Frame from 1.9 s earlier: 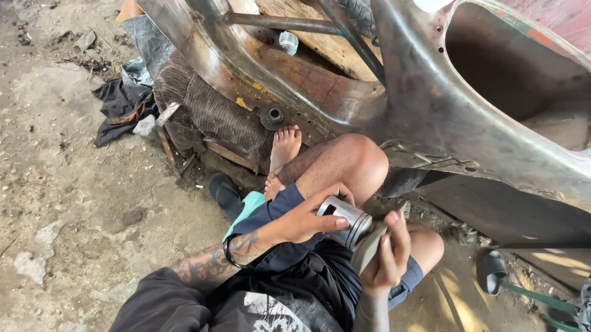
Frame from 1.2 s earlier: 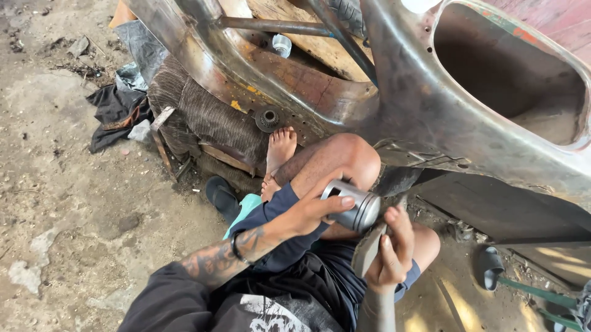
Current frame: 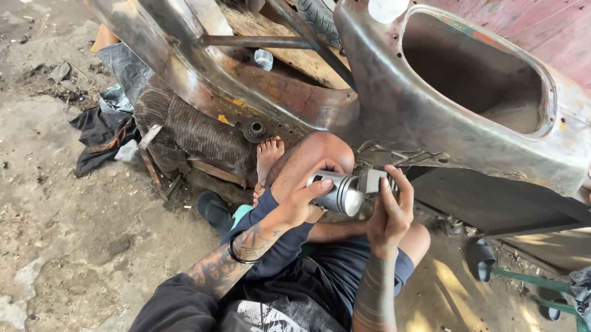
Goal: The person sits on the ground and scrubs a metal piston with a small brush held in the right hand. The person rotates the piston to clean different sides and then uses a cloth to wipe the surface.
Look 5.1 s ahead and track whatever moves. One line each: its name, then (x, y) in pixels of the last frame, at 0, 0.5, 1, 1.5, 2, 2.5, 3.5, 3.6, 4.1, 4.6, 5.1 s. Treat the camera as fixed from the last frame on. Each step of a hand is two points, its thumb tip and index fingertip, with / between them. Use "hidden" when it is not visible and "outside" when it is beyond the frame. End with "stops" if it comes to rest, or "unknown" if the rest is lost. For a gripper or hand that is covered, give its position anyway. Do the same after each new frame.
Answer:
flat grey scrubbing brush: (378, 182) (359, 217) (378, 197) (357, 223) (366, 202) (354, 223) (364, 205) (372, 193) (358, 222) (365, 201) (360, 216)
left hand: (331, 178)/(342, 177) (331, 179)/(339, 178) (332, 187)/(339, 184) (330, 183)/(336, 182) (329, 186)/(338, 182) (329, 187)/(335, 185) (329, 186)/(336, 184) (330, 189)/(335, 185) (328, 196)/(333, 187) stops
right hand: (382, 193)/(379, 181) (359, 229)/(349, 224) (381, 207)/(382, 195) (364, 229)/(366, 224) (369, 218)/(377, 205) (361, 228)/(364, 224) (373, 214)/(371, 203) (382, 204)/(381, 192) (369, 230)/(367, 223) (371, 216)/(376, 199) (371, 222)/(372, 215)

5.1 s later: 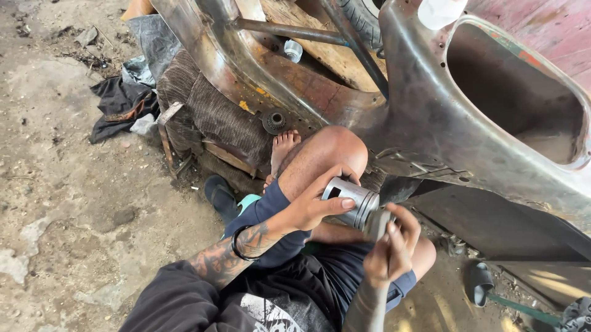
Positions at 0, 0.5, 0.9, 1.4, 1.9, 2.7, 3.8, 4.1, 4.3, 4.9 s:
flat grey scrubbing brush: (380, 223) (381, 223) (366, 237) (384, 200) (364, 228) (380, 207) (369, 234) (377, 227) (382, 206) (369, 232)
left hand: (352, 202)/(356, 189) (352, 206)/(355, 190) (351, 203)/(354, 188) (353, 206)/(358, 186) (343, 192)/(348, 183) (347, 199)/(350, 186) stops
right hand: (389, 231)/(394, 224) (388, 233)/(392, 227) (376, 248)/(375, 243) (385, 217)/(391, 206) (370, 234)/(372, 233) (381, 215)/(389, 208) (376, 237)/(380, 234) (375, 225)/(390, 225) (380, 215)/(390, 206) (386, 235)/(384, 228)

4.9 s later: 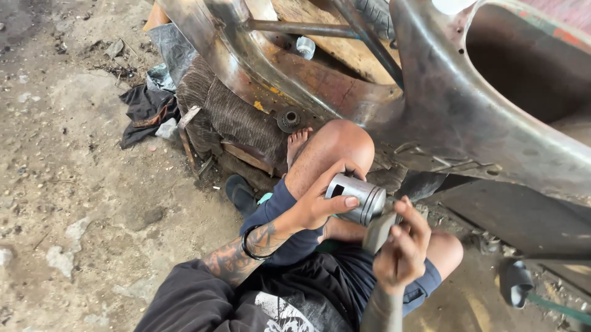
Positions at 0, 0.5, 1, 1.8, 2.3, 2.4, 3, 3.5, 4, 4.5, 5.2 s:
flat grey scrubbing brush: (380, 231) (393, 210) (386, 228) (397, 201) (377, 238) (387, 224) (381, 230) (398, 207) (385, 229) (398, 208) (398, 208)
right hand: (399, 233)/(396, 227) (401, 218)/(402, 209) (381, 230)/(392, 226) (397, 210)/(407, 200) (389, 239)/(390, 236) (395, 227)/(401, 218) (399, 233)/(394, 228) (397, 216)/(404, 202) (399, 231)/(399, 227) (395, 216)/(404, 205) (395, 223)/(401, 207)

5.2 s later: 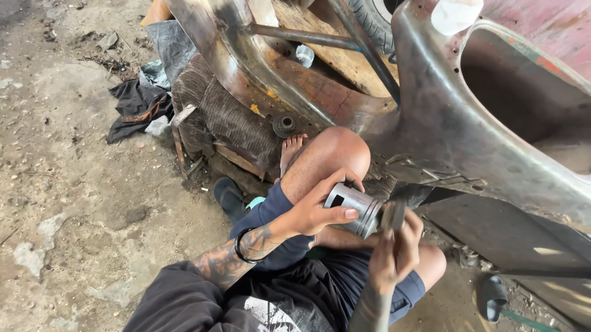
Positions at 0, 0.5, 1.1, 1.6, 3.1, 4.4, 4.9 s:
flat grey scrubbing brush: (393, 217) (386, 228) (378, 239) (389, 216) (381, 233) (382, 241) (395, 207)
right hand: (389, 231)/(396, 216) (387, 230)/(400, 225) (391, 241)/(392, 237) (391, 226)/(400, 215) (390, 237)/(396, 233) (388, 240)/(394, 240) (391, 224)/(398, 211)

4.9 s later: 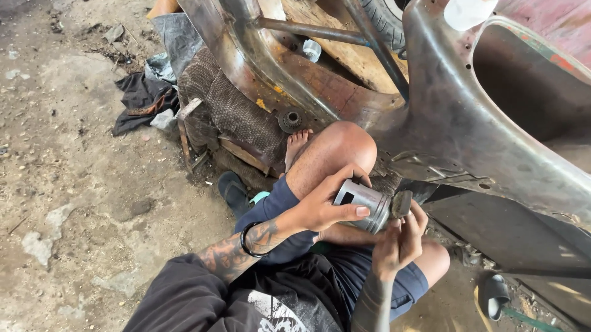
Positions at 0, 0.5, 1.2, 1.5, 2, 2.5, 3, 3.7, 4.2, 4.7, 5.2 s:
silver metal piston: (363, 206) (362, 205) (362, 201) (355, 197) (296, 173) (311, 198) (316, 231) (324, 251) (329, 246) (330, 238) (301, 232)
flat grey scrubbing brush: (401, 205) (386, 238) (390, 229) (398, 226) (339, 169) (352, 208) (348, 246) (374, 250) (368, 245) (371, 233) (334, 230)
left hand: (367, 211)/(367, 190) (365, 210)/(367, 190) (367, 207)/(367, 186) (358, 199)/(361, 181) (290, 172)/(305, 146) (308, 195)/(320, 187) (318, 219)/(333, 223) (321, 220)/(330, 238) (330, 220)/(339, 226) (332, 215)/(340, 217) (309, 214)/(311, 215)
right hand: (397, 222)/(403, 208) (398, 244)/(397, 239) (397, 235)/(400, 233) (396, 236)/(404, 225) (342, 193)/(349, 174) (358, 224)/(362, 206) (358, 261)/(352, 248) (369, 263)/(363, 242) (361, 256)/(355, 235) (370, 243)/(373, 219) (338, 242)/(336, 216)

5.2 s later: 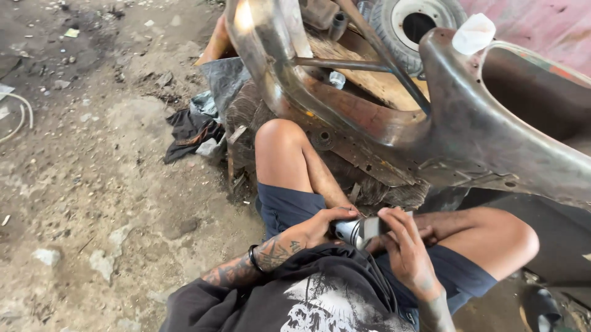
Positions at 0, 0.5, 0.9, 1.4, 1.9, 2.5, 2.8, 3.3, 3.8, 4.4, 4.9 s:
silver metal piston: (351, 231) (353, 220) (333, 209) (333, 202) (327, 185) (326, 178) (331, 176) (335, 189) (341, 202) (337, 199) (341, 192)
flat grey scrubbing brush: (380, 226) (374, 220) (350, 205) (353, 191) (338, 181) (345, 188) (344, 179) (363, 180) (357, 193) (356, 193) (366, 186)
left hand: (356, 215)/(358, 215) (355, 195)/(356, 206) (331, 185)/(335, 198) (332, 182)/(338, 191) (318, 170)/(327, 175) (320, 168)/(326, 172) (327, 166)/(333, 170) (332, 174)/(337, 178) (345, 181)/(346, 189) (343, 177)/(343, 184) (339, 176)/(340, 184)
right hand: (384, 236)/(381, 214) (378, 227)/(373, 206) (357, 213)/(348, 194) (363, 199)/(358, 183) (347, 187)/(341, 172) (352, 193)/(355, 192) (351, 182)/(346, 169) (369, 190)/(372, 174) (359, 201)/(358, 185) (358, 199)/(358, 183) (366, 193)/(368, 177)

